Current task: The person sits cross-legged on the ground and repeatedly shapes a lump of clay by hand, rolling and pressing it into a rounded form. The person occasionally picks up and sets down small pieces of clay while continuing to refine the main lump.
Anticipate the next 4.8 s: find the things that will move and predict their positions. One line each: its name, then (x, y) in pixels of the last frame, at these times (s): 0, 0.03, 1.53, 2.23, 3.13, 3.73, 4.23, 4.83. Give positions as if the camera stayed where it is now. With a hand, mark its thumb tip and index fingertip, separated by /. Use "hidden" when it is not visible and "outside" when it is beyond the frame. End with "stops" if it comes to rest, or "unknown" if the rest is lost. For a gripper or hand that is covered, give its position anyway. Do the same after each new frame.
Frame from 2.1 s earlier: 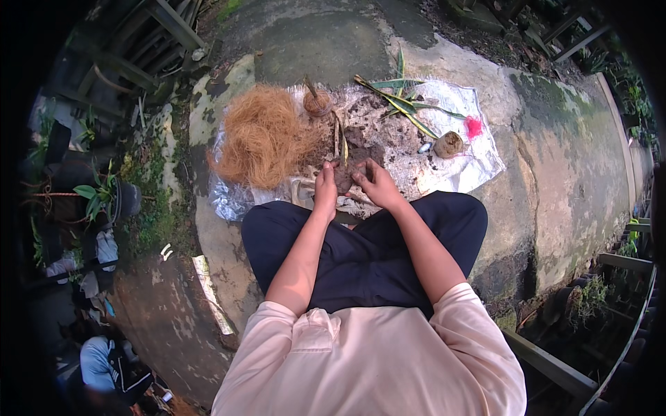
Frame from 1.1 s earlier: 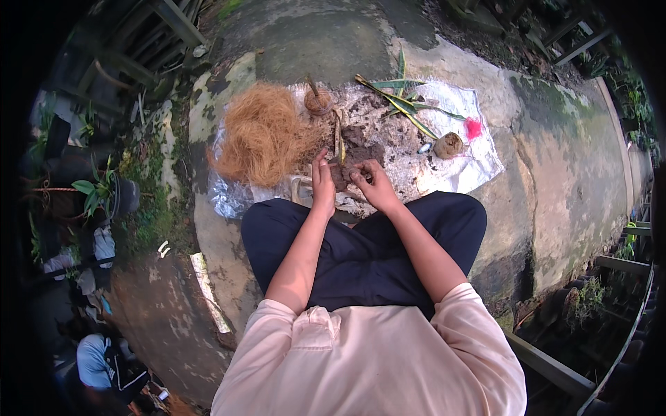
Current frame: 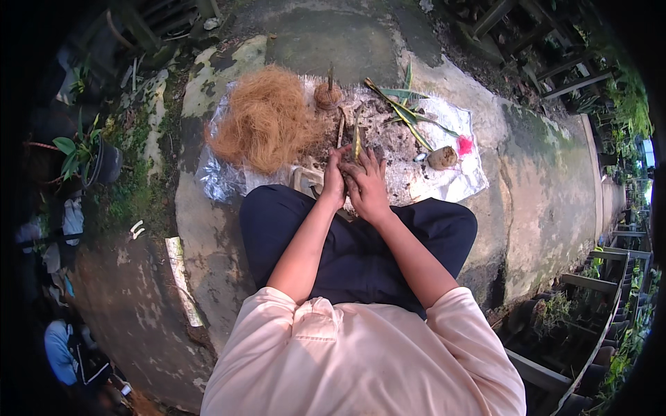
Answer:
clay ball with snake plant cutting: (350, 166) (349, 166) (361, 180) (363, 176) (361, 180) (383, 177) (391, 181) (356, 172)
left hand: (331, 148)/(352, 146) (329, 147)/(350, 145) (373, 185)/(364, 161) (365, 178)/(352, 153) (346, 158)/(347, 151) (383, 194)/(374, 166) (385, 200)/(378, 177) (347, 152)/(366, 150)
right hand: (348, 180)/(341, 165) (348, 178)/(341, 162) (374, 168)/(360, 166) (373, 164)/(361, 163) (383, 161)/(355, 162) (409, 155)/(386, 161) (408, 158)/(391, 165) (370, 152)/(371, 139)

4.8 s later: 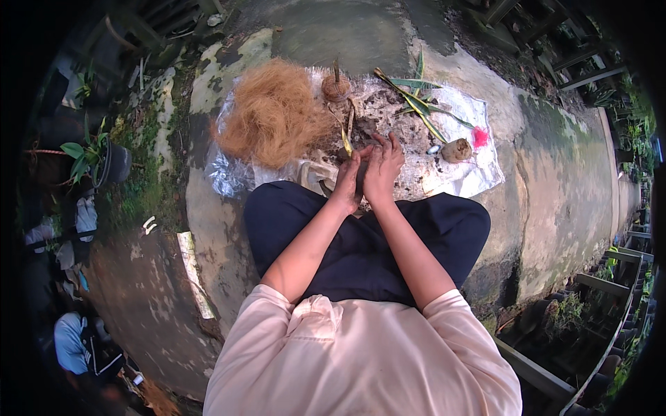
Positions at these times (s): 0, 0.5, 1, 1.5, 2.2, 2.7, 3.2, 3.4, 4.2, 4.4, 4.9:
clay ball with snake plant cutting: (362, 171) (363, 165) (367, 169) (383, 163) (375, 160) (374, 162) (372, 165) (372, 166) (378, 173) (377, 173) (372, 170)
left hand: (352, 151)/(373, 147) (363, 146)/(369, 149) (375, 155)/(376, 152) (374, 149)/(383, 150) (370, 156)/(375, 148) (364, 153)/(375, 148) (348, 150)/(367, 149) (356, 157)/(357, 148) (374, 191)/(375, 156) (376, 191)/(373, 159) (371, 188)/(364, 157)
right hand: (376, 149)/(378, 136) (381, 144)/(383, 130) (391, 146)/(386, 135) (426, 132)/(403, 124) (411, 126)/(395, 122) (410, 126)/(395, 123) (406, 141)/(390, 137) (378, 158)/(374, 150) (387, 156)/(367, 158) (383, 158)/(365, 159) (382, 157)/(365, 153)

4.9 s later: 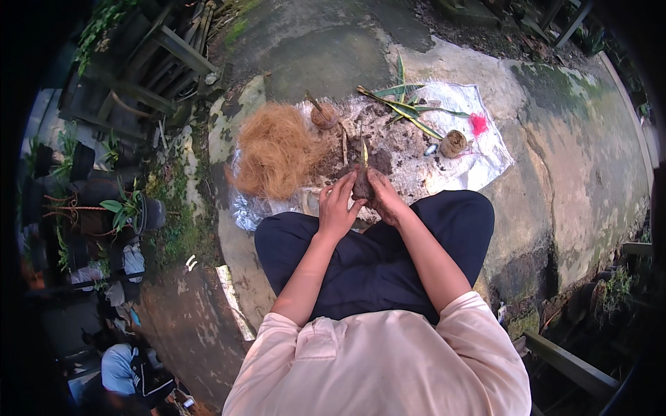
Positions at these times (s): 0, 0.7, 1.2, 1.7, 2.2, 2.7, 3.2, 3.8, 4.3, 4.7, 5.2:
clay ball with snake plant cutting: (362, 184) (361, 182) (361, 181) (361, 181) (362, 182) (358, 175) (366, 172) (343, 182) (354, 176) (341, 183) (365, 186)
left hand: (364, 201)/(350, 174) (367, 197)/(354, 167) (366, 196)/(355, 167) (364, 198)/(350, 167) (364, 200)/(357, 172) (362, 194)/(348, 170) (372, 193)/(353, 161) (338, 166)/(342, 169) (341, 164)/(353, 161) (338, 166)/(344, 167) (348, 180)/(349, 161)
right hand: (367, 170)/(354, 170) (364, 174)/(362, 168) (364, 175)/(365, 163) (367, 169)/(363, 156) (360, 173)/(364, 166) (356, 170)/(358, 161) (362, 168)/(364, 161) (366, 167)/(360, 155) (388, 162)/(375, 158) (393, 165)/(380, 165) (355, 182)/(359, 169)

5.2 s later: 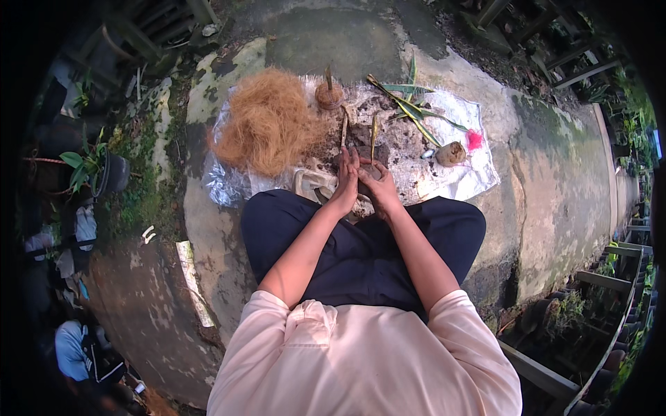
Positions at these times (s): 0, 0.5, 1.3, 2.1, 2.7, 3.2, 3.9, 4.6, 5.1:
clay ball with snake plant cutting: (366, 178) (368, 169) (353, 177) (354, 164) (348, 166) (358, 166) (353, 174) (331, 158) (334, 155)
left hand: (353, 168)/(352, 148) (363, 161)/(354, 142) (332, 144)/(358, 151) (341, 140)/(360, 145) (337, 148)/(356, 149) (336, 145)/(357, 148) (350, 161)/(358, 157) (309, 139)/(328, 140) (309, 139)/(328, 134)
right hand: (358, 172)/(362, 159) (386, 165)/(380, 149) (364, 159)/(364, 143) (382, 144)/(377, 138) (349, 151)/(359, 129) (375, 141)/(380, 127) (361, 159)/(372, 141) (368, 154)/(379, 143) (355, 142)/(368, 125)

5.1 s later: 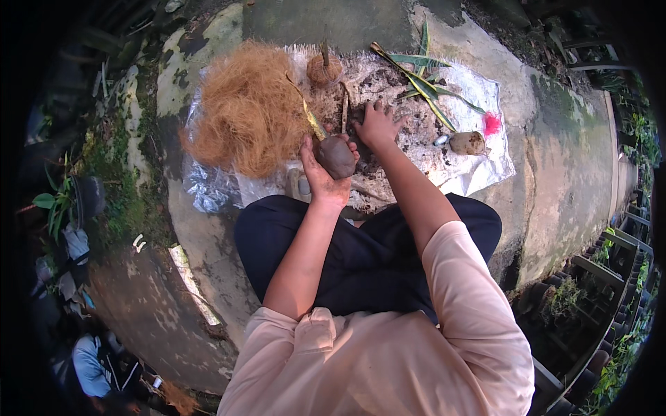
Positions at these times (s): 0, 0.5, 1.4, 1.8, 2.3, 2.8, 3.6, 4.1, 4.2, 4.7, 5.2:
small dark clay lump: (360, 113) (395, 110) hidden hidden hidden hidden hidden hidden hidden hidden hidden
left hand: (302, 137)/(326, 128) (299, 136)/(324, 126) (307, 141)/(329, 135) (299, 142)/(323, 133) (285, 142)/(308, 130) (293, 134)/(314, 126) (303, 132)/(319, 126) (305, 130)/(322, 126) (304, 130)/(322, 126) (302, 132)/(325, 127) (306, 131)/(332, 134)
right hand: (356, 124)/(371, 103) (376, 118)/(387, 101) (364, 135)/(368, 120) (366, 130)/(367, 113) (368, 107)/(371, 90) (371, 117)/(374, 103) (382, 155)/(376, 126) (386, 155)/(381, 144) (384, 158)/(382, 146) (383, 161)/(387, 149) (384, 163)/(387, 151)

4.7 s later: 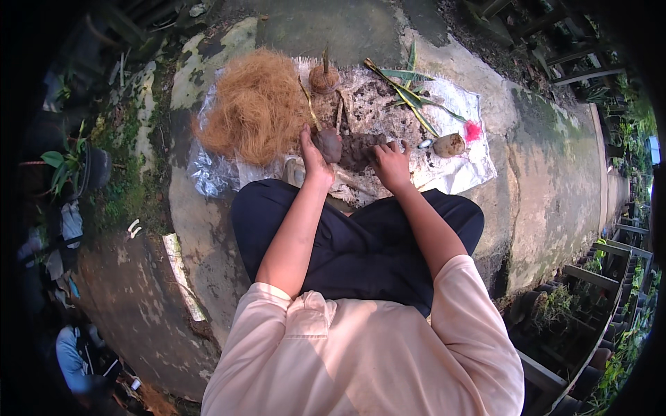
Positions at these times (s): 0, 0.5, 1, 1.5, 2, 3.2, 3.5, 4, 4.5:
left hand: (301, 126)/(321, 124) (305, 126)/(327, 130) (314, 129)/(333, 137) (307, 132)/(327, 139) (307, 134)/(328, 141) (319, 134)/(330, 131) (289, 132)/(315, 124) (299, 129)/(324, 133) (301, 134)/(328, 136)
right hand: (372, 161)/(375, 150) (372, 161)/(375, 151) (399, 152)/(391, 141) (384, 153)/(375, 145) (383, 149)/(379, 147) (385, 152)/(377, 145) (384, 155)/(377, 148) (383, 156)/(375, 150) (375, 159)/(373, 145)

